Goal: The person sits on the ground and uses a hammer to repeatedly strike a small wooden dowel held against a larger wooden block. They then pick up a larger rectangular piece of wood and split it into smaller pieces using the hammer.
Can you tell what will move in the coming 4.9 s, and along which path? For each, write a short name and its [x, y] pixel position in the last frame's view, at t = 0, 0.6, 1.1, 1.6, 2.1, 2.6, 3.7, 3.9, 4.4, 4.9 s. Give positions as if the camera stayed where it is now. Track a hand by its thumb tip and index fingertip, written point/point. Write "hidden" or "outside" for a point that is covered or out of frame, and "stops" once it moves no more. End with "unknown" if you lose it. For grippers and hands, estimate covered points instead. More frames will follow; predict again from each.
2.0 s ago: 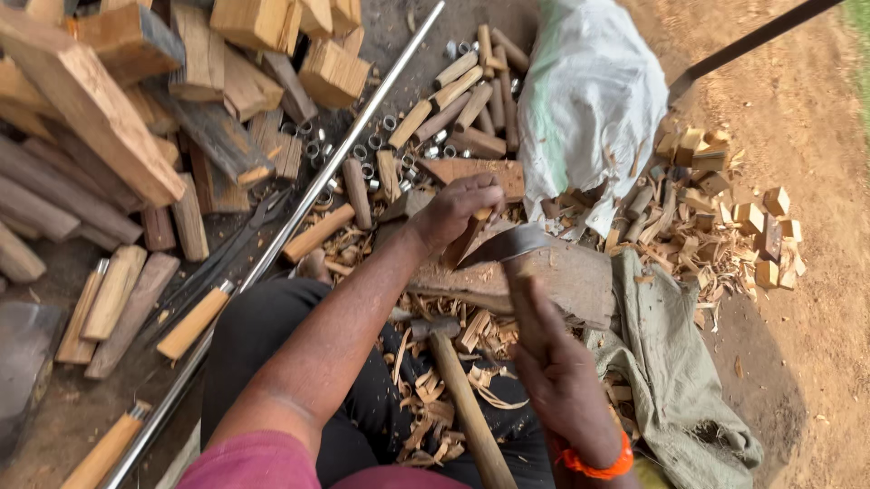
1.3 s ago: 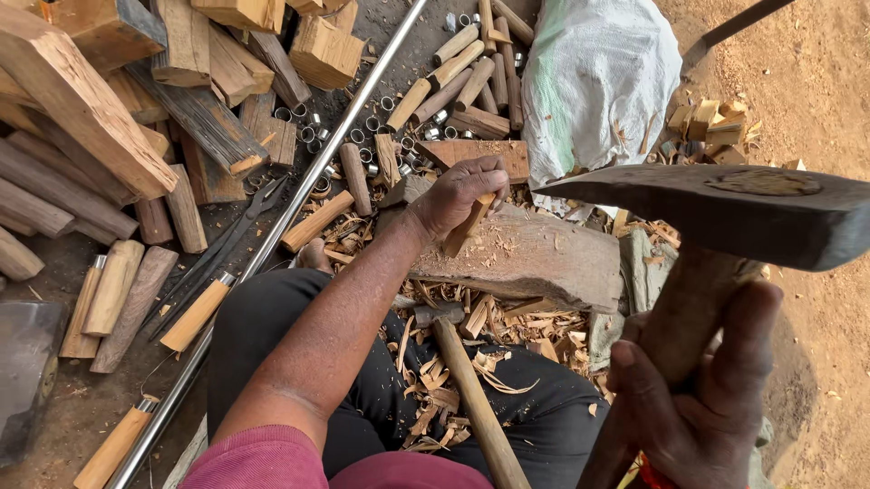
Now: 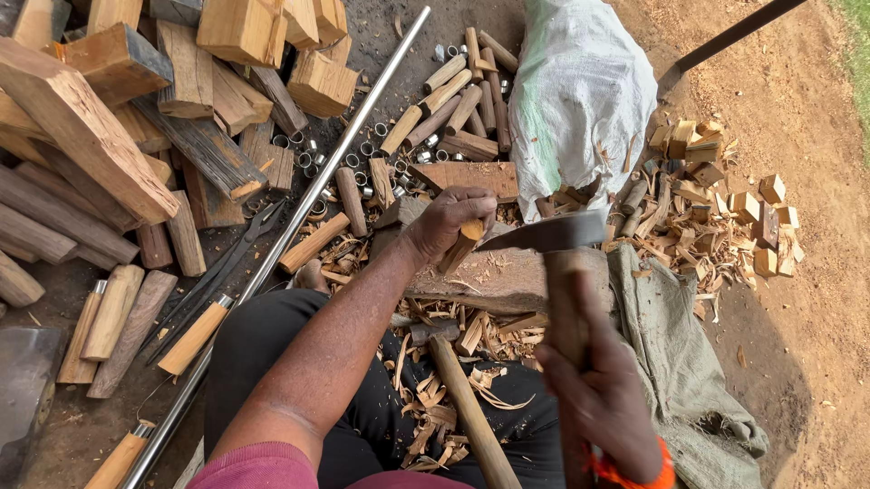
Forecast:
adze-style hammer with wooden handle: [571, 283] [651, 302] [629, 297] [579, 283] [546, 282] [522, 280] [561, 277] [507, 282] [516, 282] [505, 282]
left hand: [491, 204]/[485, 226] [490, 205]/[483, 227] [485, 199]/[479, 225] [483, 196]/[479, 222] [475, 187]/[469, 213] [472, 179]/[476, 212] [483, 203]/[484, 215] [482, 195]/[481, 210] [476, 192]/[478, 206] [471, 190]/[473, 202]
right hand: [543, 360]/[580, 279] [600, 369]/[700, 296] [591, 367]/[668, 295] [547, 352]/[597, 275] [527, 351]/[556, 275] [518, 355]/[535, 285] [539, 347]/[577, 272] [502, 343]/[520, 267] [512, 344]/[527, 270] [503, 352]/[516, 279]

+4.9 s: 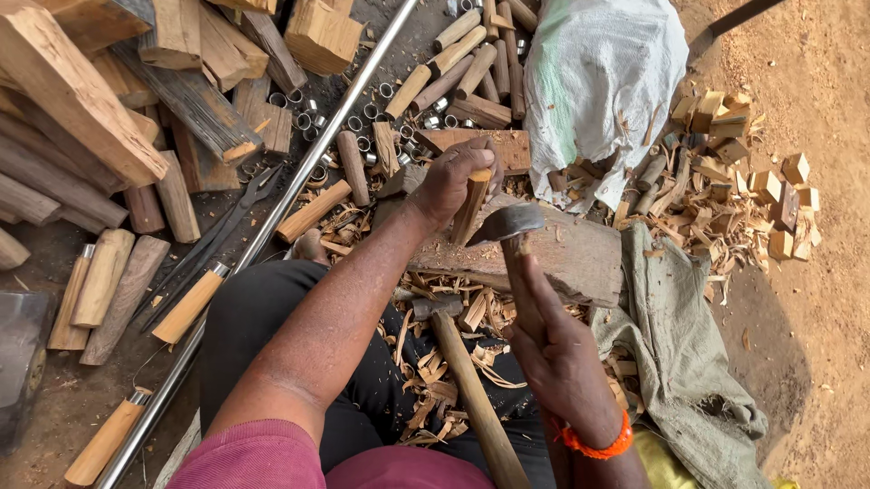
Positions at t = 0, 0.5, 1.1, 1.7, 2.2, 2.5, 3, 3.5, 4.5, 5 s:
adze-style hammer with wooden handle: [518, 258] [530, 257] [636, 250] [527, 243] [509, 257] [586, 252] [535, 252] [521, 259] [507, 258] [511, 260]
left hand: [486, 157]/[487, 171] [488, 158]/[491, 175] [497, 170]/[496, 185] [499, 167]/[497, 182] [498, 166]/[494, 178] [497, 165]/[491, 176] [490, 161]/[490, 174] [498, 163]/[491, 172] [494, 164]/[490, 169] [481, 157]/[479, 162]
right hand: [511, 331]/[531, 256] [521, 322]/[546, 252] [587, 326]/[667, 245] [511, 318]/[540, 240] [506, 328]/[528, 247] [557, 320]/[609, 246] [517, 327]/[549, 255] [516, 327]/[543, 254] [503, 321]/[524, 244] [501, 324]/[524, 252]

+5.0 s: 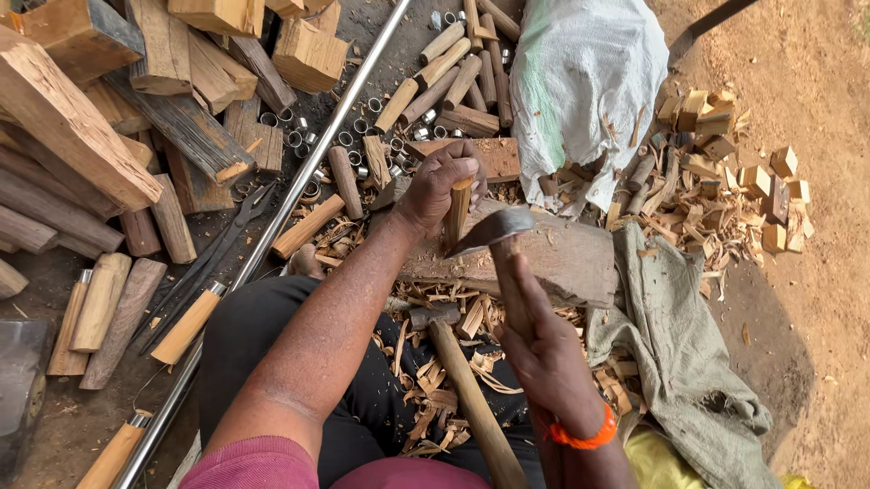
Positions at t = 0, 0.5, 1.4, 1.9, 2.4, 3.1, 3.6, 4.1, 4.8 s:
adze-style hammer with wooden handle: [507, 262] [526, 254] [609, 242] [549, 239] [513, 243] [566, 243] [520, 270] [618, 250] [565, 235]
left hand: [474, 162]/[473, 167] [467, 156]/[467, 169] [488, 164]/[482, 187] [496, 174]/[488, 191] [490, 163]/[481, 186] [482, 161]/[470, 183] [476, 147]/[474, 173] [489, 175]/[488, 190] [491, 174]/[495, 186]
right hand: [500, 326]/[520, 254] [513, 326]/[539, 251] [563, 316]/[635, 225] [535, 314]/[564, 234] [508, 317]/[534, 238] [545, 319]/[587, 244] [510, 333]/[537, 265] [578, 327]/[652, 241] [545, 315]/[584, 237]

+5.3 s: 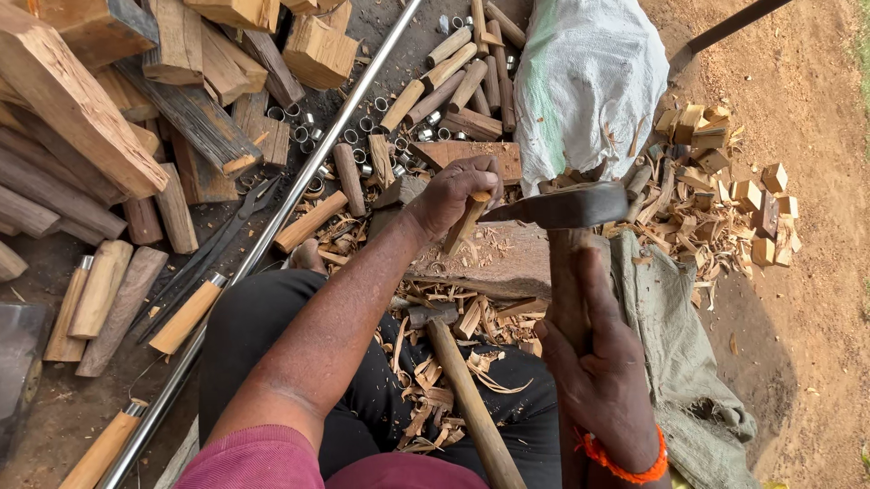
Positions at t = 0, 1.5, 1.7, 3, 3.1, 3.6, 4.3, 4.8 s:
adze-style hammer with wooden handle: [567, 255] [544, 261] [624, 265] [552, 261] [525, 259] [509, 266] [547, 247] [535, 261]
right hand: [547, 330]/[589, 258] [525, 335]/[562, 262] [576, 337]/[647, 261] [534, 335]/[574, 264] [512, 332]/[541, 259] [502, 331]/[528, 265] [533, 322]/[569, 245] [516, 330]/[545, 254]

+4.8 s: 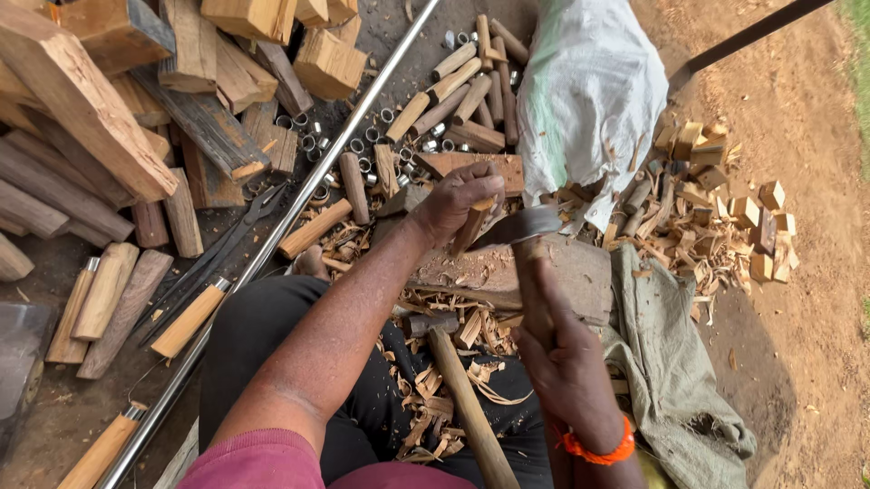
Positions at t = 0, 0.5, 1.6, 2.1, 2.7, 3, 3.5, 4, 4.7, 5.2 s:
adze-style hammer with wooden handle: [533, 265] [549, 262] [513, 267] [509, 267] [541, 266] [513, 271] [531, 266] [559, 287] [574, 284] [587, 298]
small light-brown wooden dowel: [470, 225] [466, 221] [462, 223] [460, 223] [458, 218] [455, 223] [449, 217] [456, 218] [468, 175] [345, 112]
left hand: [497, 184]/[492, 197] [486, 174]/[482, 185] [478, 165]/[480, 198] [480, 164]/[482, 198] [472, 158]/[476, 190] [468, 153]/[472, 189] [466, 147]/[469, 192] [456, 148]/[477, 179] [482, 202]/[470, 164] [355, 138]/[342, 96]
right hand: [515, 333]/[543, 258] [534, 339]/[565, 265] [507, 336]/[527, 268] [504, 332]/[533, 260] [522, 342]/[559, 273] [497, 339]/[523, 264] [512, 338]/[543, 267] [538, 349]/[574, 286] [548, 333]/[593, 274] [555, 350]/[601, 292]

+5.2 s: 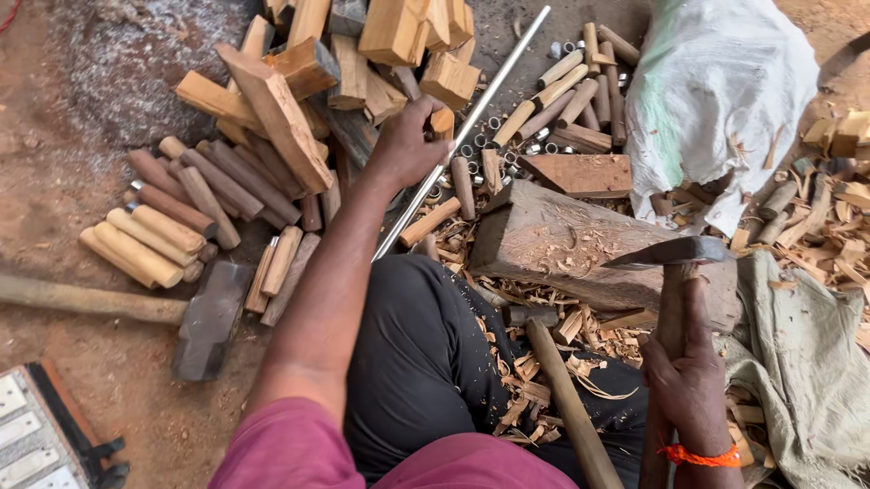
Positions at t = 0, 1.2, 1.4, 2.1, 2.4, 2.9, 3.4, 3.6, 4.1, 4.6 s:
adze-style hammer with wooden handle: [677, 289] [660, 279] [662, 280] [663, 281] [664, 283] [660, 280] [668, 282] [649, 285] [700, 242] outside
small light-brown wooden dowel: [440, 126] [429, 126] [429, 123] [424, 114] [424, 115] [429, 127] [451, 117] [533, 164] [570, 214] [572, 217]
left hand: [448, 146]/[439, 115] [436, 142]/[438, 121] [437, 138]/[438, 115] [434, 134]/[430, 108] [431, 134]/[428, 109] [434, 140]/[431, 120] [453, 108]/[438, 80] [538, 163]/[536, 135] [575, 229]/[579, 205] [572, 235]/[581, 202]
right hand: [641, 342]/[695, 284] [631, 327]/[680, 273] [634, 327]/[680, 273] [631, 329]/[681, 275] [634, 330]/[684, 278] [630, 326]/[677, 273] [640, 331]/[697, 280] [666, 347]/[627, 290] [681, 308]/[707, 238] outside

